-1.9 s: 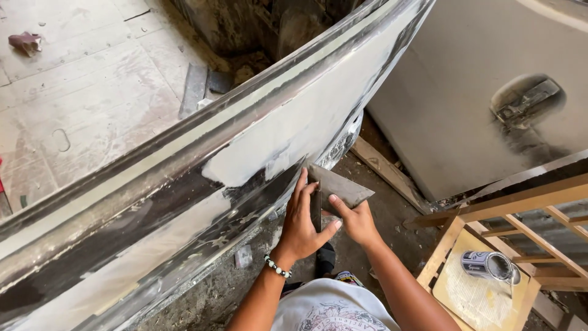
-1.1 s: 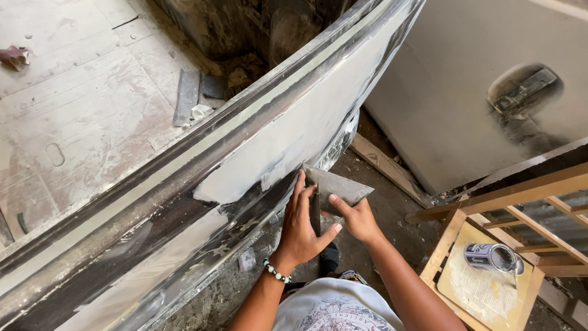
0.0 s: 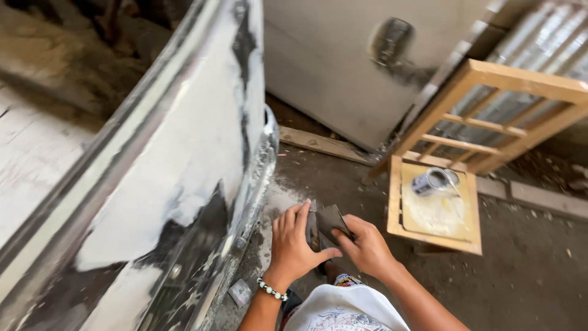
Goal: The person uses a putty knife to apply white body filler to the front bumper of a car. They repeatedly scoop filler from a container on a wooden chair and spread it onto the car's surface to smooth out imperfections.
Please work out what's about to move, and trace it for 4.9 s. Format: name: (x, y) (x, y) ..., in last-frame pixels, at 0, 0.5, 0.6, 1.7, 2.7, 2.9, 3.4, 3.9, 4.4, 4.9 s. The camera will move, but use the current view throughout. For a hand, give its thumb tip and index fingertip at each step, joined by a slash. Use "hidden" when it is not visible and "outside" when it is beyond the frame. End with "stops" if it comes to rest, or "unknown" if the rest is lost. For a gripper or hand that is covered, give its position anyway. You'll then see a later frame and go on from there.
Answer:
stained metal putty scraper: (312, 228) (346, 243) (358, 246) (427, 254) (352, 249) (357, 234) (343, 233) (356, 248) (359, 242) (366, 274)
metal putty scraper: (332, 223) (376, 251) (380, 255) (480, 266) (406, 235) (372, 237) (356, 236) (386, 190) (399, 228) (380, 256)
left hand: (340, 252)/(306, 200) (343, 233)/(350, 216) (355, 234)/(367, 219) (437, 237)/(438, 244) (371, 245)/(382, 258) (360, 244)/(370, 252) (352, 236)/(359, 248) (354, 239)/(367, 251) (345, 238)/(342, 246) (359, 278)/(352, 281)
right hand: (336, 235)/(334, 228) (386, 250)/(388, 244) (388, 247)/(390, 239) (483, 285)/(486, 270) (394, 255)/(401, 232) (378, 262)/(385, 239) (369, 261)/(373, 236) (394, 206)/(390, 190) (405, 214)/(399, 210) (383, 245)/(381, 243)

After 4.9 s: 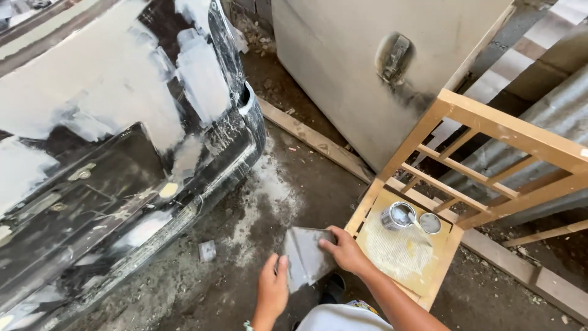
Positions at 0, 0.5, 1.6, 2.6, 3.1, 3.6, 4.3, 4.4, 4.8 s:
stained metal putty scraper: (292, 261) (309, 303) (349, 257) (350, 232) (350, 223) (360, 218) stops
metal putty scraper: (314, 252) (360, 279) (413, 251) (398, 247) (407, 253) (405, 263) (408, 259) (406, 262) (414, 257)
thin filler scooping stick: (418, 228) (418, 228) (422, 216) (425, 201) (427, 200) (417, 201) (416, 203) stops
left hand: (281, 260)/(279, 263) (296, 300)/(302, 297) (343, 251)/(343, 255) (347, 231)/(343, 226) (343, 217)/(344, 217) (350, 207)/(353, 212) stops
right hand: (320, 242)/(322, 241) (369, 257)/(363, 261) (417, 237)/(417, 237) (404, 218)/(402, 215) (413, 221)/(410, 216) (400, 235)/(397, 230) (407, 231)/(402, 225) (403, 235)/(399, 229) (410, 228)/(406, 223)

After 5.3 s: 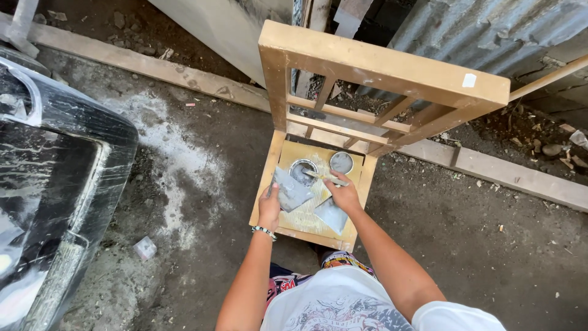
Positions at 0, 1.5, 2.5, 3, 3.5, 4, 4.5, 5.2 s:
stained metal putty scraper: (290, 190) outside outside outside outside outside outside outside
metal putty scraper: (332, 215) (223, 287) outside outside outside outside outside outside
thin filler scooping stick: (324, 177) (349, 261) hidden hidden hidden hidden hidden hidden
left hand: (275, 184)/(280, 184) outside outside outside outside outside outside outside
right hand: (325, 180)/(330, 172) (233, 272)/(215, 270) outside outside outside outside outside outside

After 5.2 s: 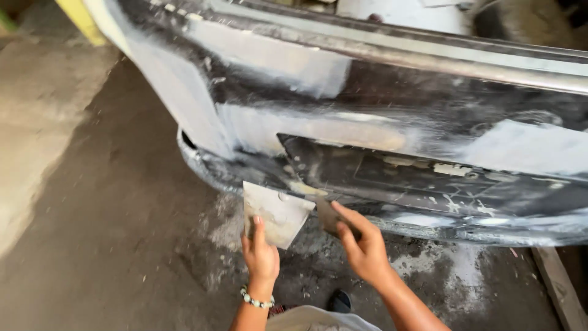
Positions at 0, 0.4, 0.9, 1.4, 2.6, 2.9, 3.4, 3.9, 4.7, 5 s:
stained metal putty scraper: (275, 214) (280, 213) (276, 210) (287, 209) (300, 203) (301, 200) (305, 199) (302, 196) (300, 198) (303, 193)
metal putty scraper: (329, 215) (303, 216) (288, 216) (332, 189) (376, 161) (400, 143) (401, 131) (370, 163) (320, 202) (331, 202)
left hand: (255, 224)/(263, 213) (267, 219)/(281, 214) (267, 220)/(280, 211) (268, 213)/(283, 215) (278, 201)/(295, 200) (280, 201)/(296, 201) (281, 198)/(298, 195) (278, 194)/(297, 193) (290, 208)/(301, 195) (289, 199)/(298, 186)
right hand: (339, 227)/(334, 204) (300, 236)/(296, 209) (283, 240)/(282, 210) (336, 212)/(325, 188) (366, 174)/(358, 155) (382, 164)/(384, 137) (381, 150)/(380, 122) (372, 186)/(366, 160) (326, 226)/(317, 195) (330, 225)/(320, 203)

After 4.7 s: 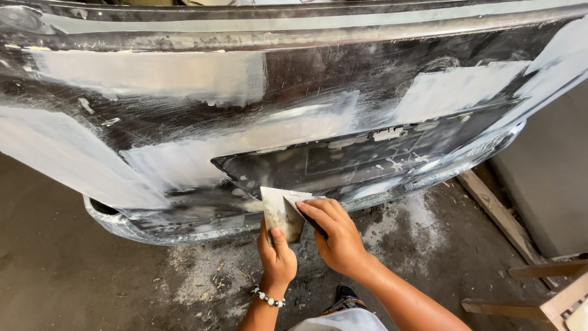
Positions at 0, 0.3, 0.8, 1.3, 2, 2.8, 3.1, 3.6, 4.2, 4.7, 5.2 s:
stained metal putty scraper: (280, 213) (281, 206) (281, 205) (282, 205) (281, 207) (285, 211) (286, 210) (288, 206) (290, 209) (294, 212) (289, 210)
metal putty scraper: (306, 210) (317, 205) (374, 101) (355, 139) (377, 104) (374, 97) (373, 100) (345, 152) (331, 205) (329, 212) (314, 227)
left hand: (276, 228)/(280, 209) (270, 220)/(272, 201) (266, 218)/(270, 200) (264, 217)/(274, 202) (262, 222)/(272, 207) (266, 220)/(280, 208) (266, 220)/(281, 226) (267, 216)/(282, 208) (279, 222)/(285, 207) (285, 226)/(287, 208) (285, 228)/(284, 209)
right hand: (321, 231)/(301, 203) (325, 228)/(307, 211) (365, 127)/(354, 97) (345, 159)/(334, 139) (360, 126)/(354, 104) (365, 124)/(356, 94) (361, 131)/(351, 99) (351, 174)/(334, 151) (337, 218)/(325, 196) (337, 225)/(320, 200) (326, 243)/(306, 218)

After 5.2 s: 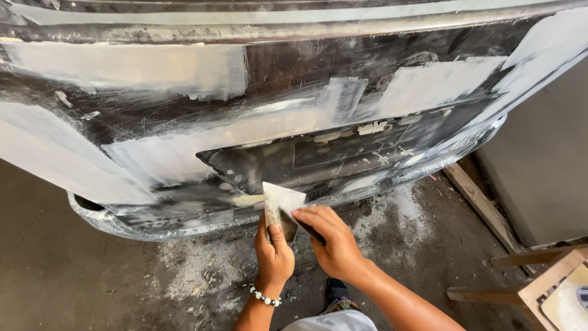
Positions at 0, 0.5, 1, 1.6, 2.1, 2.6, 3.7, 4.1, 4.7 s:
stained metal putty scraper: (280, 207) (279, 214) (273, 215) (276, 212) (273, 220) (276, 227) (276, 235) (274, 225) (268, 182)
metal putty scraper: (304, 223) (361, 111) (358, 101) (344, 131) (342, 157) (352, 162) (355, 116) (342, 95) (329, 124)
left hand: (276, 224)/(275, 206) (265, 230)/(271, 216) (258, 229)/(263, 211) (261, 224)/(271, 215) (255, 233)/(268, 233) (257, 238)/(268, 231) (257, 244)/(270, 240) (255, 238)/(267, 232) (244, 194)/(259, 201)
right hand: (316, 239)/(296, 214) (360, 137)/(347, 109) (348, 126)/(338, 97) (336, 148)/(329, 129) (343, 175)/(333, 157) (352, 178)/(345, 160) (353, 138)/(342, 115) (338, 115)/(325, 92) (319, 146)/(311, 124)

